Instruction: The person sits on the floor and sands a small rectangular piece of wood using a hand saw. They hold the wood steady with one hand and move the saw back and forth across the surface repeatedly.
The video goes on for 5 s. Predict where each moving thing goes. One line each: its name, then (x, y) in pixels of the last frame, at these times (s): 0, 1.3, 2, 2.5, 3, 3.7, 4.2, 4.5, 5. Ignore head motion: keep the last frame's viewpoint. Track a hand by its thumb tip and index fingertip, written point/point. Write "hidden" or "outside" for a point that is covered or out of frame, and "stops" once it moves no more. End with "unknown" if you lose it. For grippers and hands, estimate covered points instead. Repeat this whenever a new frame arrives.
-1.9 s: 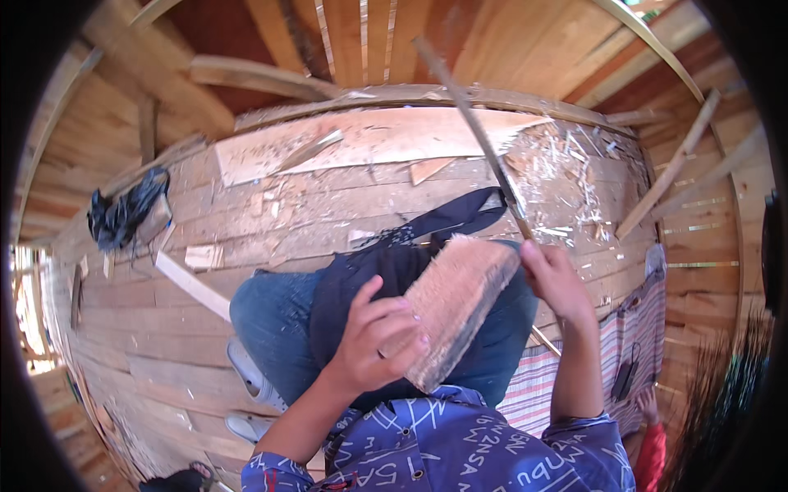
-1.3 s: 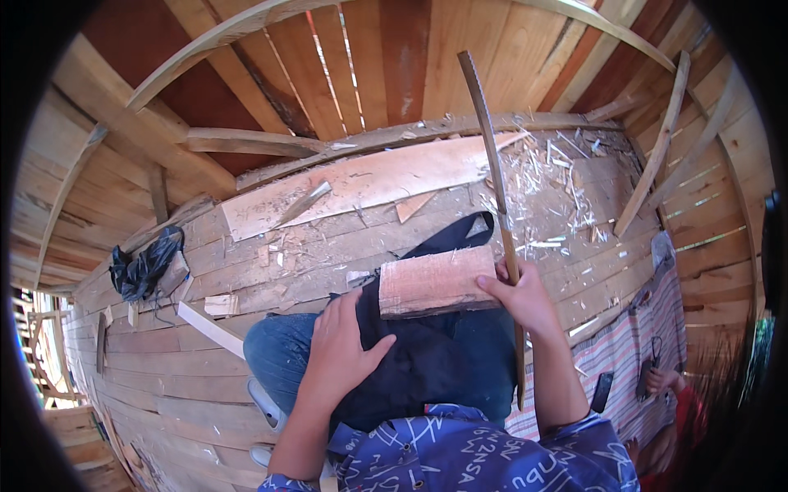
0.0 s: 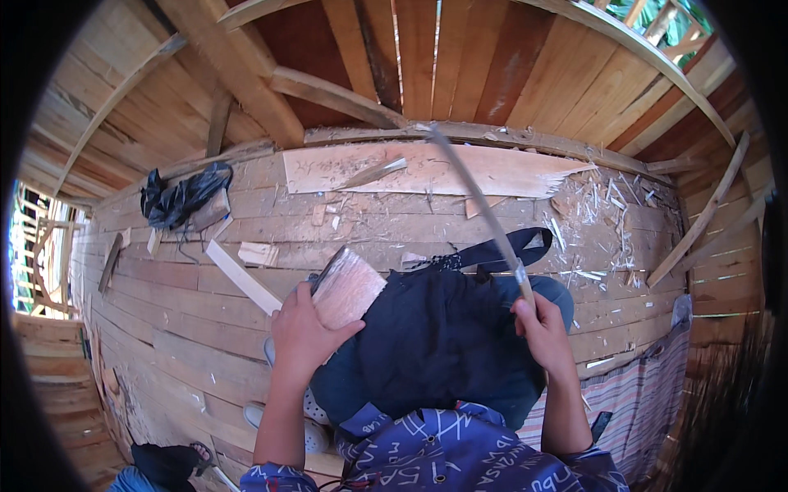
small rectangular wood block: (342, 295) (534, 308) stops
hand saw with wooden handle: (507, 252) (576, 349) (581, 344) (600, 340) (583, 338) (591, 364) (594, 366) (589, 355) (592, 370)
left hand: (356, 329)/(307, 289) (520, 340)/(517, 283) (525, 339)/(521, 285) (524, 337)/(522, 283) (528, 339)/(522, 287) (530, 339)/(526, 291) (533, 340)/(527, 293) (529, 332)/(520, 287) (531, 333)/(523, 289)
right hand: (514, 302)/(514, 314) (570, 395)/(578, 383) (574, 393)/(579, 383) (584, 386)/(591, 377) (578, 382)/(584, 374) (577, 409)/(584, 399) (580, 411)/(585, 402) (581, 403)/(586, 396) (582, 416)/(587, 409)

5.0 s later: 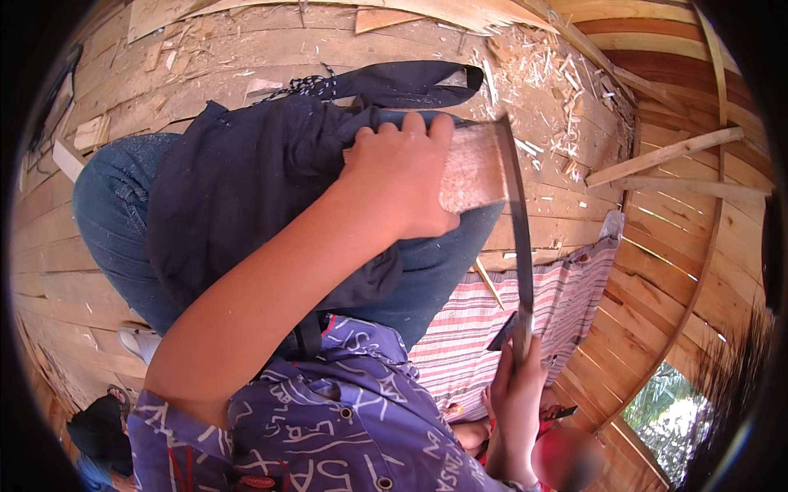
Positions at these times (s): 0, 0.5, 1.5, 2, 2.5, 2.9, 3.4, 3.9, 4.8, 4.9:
hand saw with wooden handle: (524, 280) (521, 275) (518, 291) (518, 308) (520, 308) (513, 302) (521, 316) (525, 309) (526, 312) (525, 290)
right hand: (506, 345)/(514, 336) (504, 341)/(509, 333) (500, 358)/(505, 353) (496, 371)/(503, 362) (497, 370)/(506, 363) (492, 366)/(501, 355) (493, 372)/(503, 363) (497, 371)/(505, 363) (494, 369)/(502, 362) (496, 354)/(505, 348)

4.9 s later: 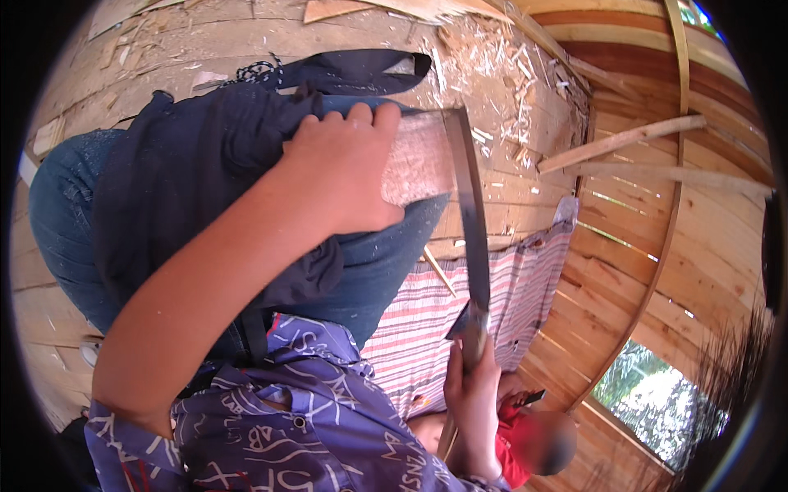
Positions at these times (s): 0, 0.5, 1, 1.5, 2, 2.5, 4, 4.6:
small rectangular wood block: (396, 159) (397, 158) (401, 165) (399, 162) (404, 161) (394, 142) (397, 133) (404, 147)
hand saw with wooden handle: (479, 278) (476, 270) (475, 251) (469, 210) (471, 190) (466, 174) (478, 234) (493, 286)
left hand: (381, 208)/(379, 123) (383, 201)/(379, 120) (389, 201)/(382, 121) (389, 207)/(378, 122) (398, 199)/(380, 114) (396, 184)/(373, 110) (393, 178)/(367, 105) (403, 187)/(379, 111)
right hand: (454, 343)/(463, 337) (454, 337)/(461, 330) (454, 324)/(463, 311) (447, 287)/(454, 273) (447, 267)/(458, 251) (450, 264)/(460, 247) (454, 324)/(463, 308) (468, 361)/(483, 337)

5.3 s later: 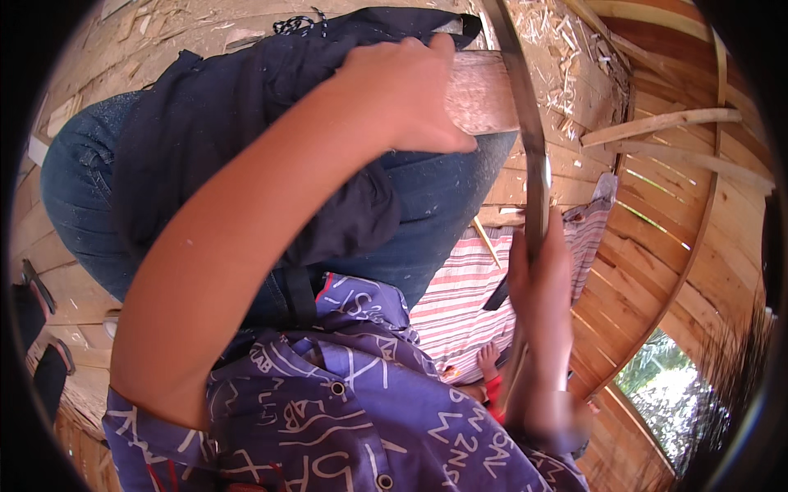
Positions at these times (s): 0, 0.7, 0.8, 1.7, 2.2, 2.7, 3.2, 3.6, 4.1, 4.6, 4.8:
small rectangular wood block: (456, 95) (475, 111) (474, 110) (466, 102) (467, 100) (451, 81) (454, 86) (464, 95) (455, 83) (467, 94) (475, 110)
hand saw with wooden handle: (534, 141) (548, 217) (544, 189) (533, 120) (537, 130) (551, 254) (537, 139) (562, 203) (552, 233) (533, 106) (538, 119)
left hand: (459, 132)/(421, 56) (464, 147)/(443, 67) (462, 144)/(438, 65) (459, 139)/(427, 61) (463, 139)/(427, 59) (469, 131)/(420, 47) (457, 123)/(419, 54) (468, 133)/(433, 53) (468, 123)/(413, 43) (464, 135)/(437, 60) (460, 146)/(437, 68)
right hand: (521, 243)/(528, 227) (523, 297)/(534, 283) (524, 271)/(533, 258) (526, 203)/(530, 194) (518, 221)/(525, 209) (522, 331)/(528, 320) (524, 232)/(530, 224) (540, 289)/(548, 273) (527, 313)/(535, 298) (530, 183)/(539, 165) (528, 208)/(539, 195)

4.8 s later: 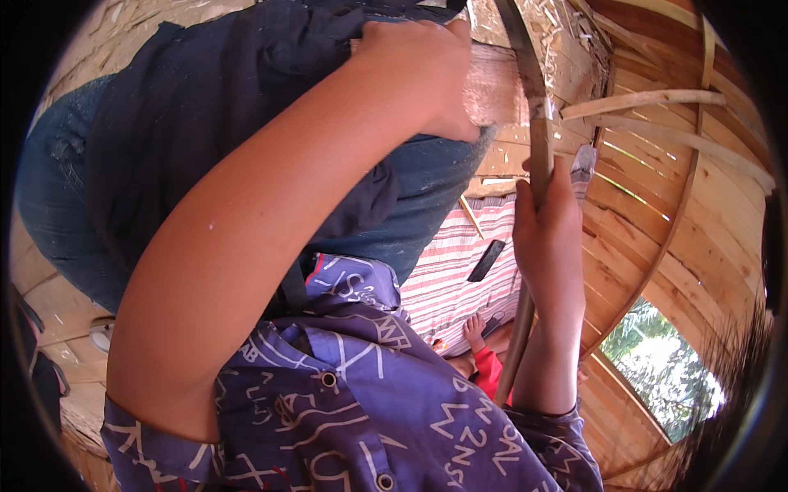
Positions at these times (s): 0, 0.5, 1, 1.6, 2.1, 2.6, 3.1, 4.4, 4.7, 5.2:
small rectangular wood block: (475, 86) (477, 75) (464, 63) (466, 67) (469, 64) (474, 76) (472, 79) (461, 52) (456, 59) (456, 64)
hand saw with wooden handle: (537, 98) (534, 88) (553, 205) (555, 207) (531, 76) (550, 120) (556, 159) (532, 86) (547, 191) (538, 186)
left hand: (460, 120)/(438, 44) (480, 113)/(435, 33) (477, 105)/(425, 26) (472, 99)/(426, 21) (473, 93)/(426, 25) (471, 95)/(433, 27) (464, 116)/(440, 42) (471, 86)/(417, 13) (469, 95)/(416, 18) (468, 96)/(420, 15)
right hand: (525, 182)/(536, 170) (516, 163)/(526, 152) (525, 289)/(535, 269) (533, 284)/(540, 266) (528, 158)/(532, 143) (538, 203)/(544, 184) (532, 249)/(540, 233) (524, 173)/(531, 157) (525, 272)/(531, 251) (516, 260)/(522, 242)

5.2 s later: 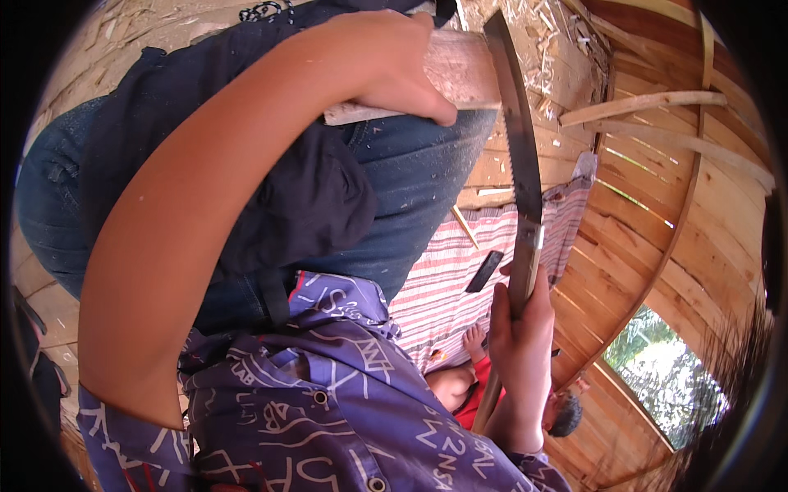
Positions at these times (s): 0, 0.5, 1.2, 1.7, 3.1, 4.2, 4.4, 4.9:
small rectangular wood block: (436, 71) (436, 65) (444, 78) (444, 78) outside (449, 85) (444, 87) (447, 92)
hand saw with wooden handle: (528, 197) (528, 195) (520, 132) (517, 129) (491, 72) (501, 162) (486, 207) (485, 176)
right hand: (505, 277)/(512, 258) (502, 274)/(509, 256) (497, 221)/(505, 200) (489, 219)/(495, 193) (458, 119)/(470, 130) (506, 215)/(465, 247) (498, 261)/(460, 290) (498, 231)/(466, 265)

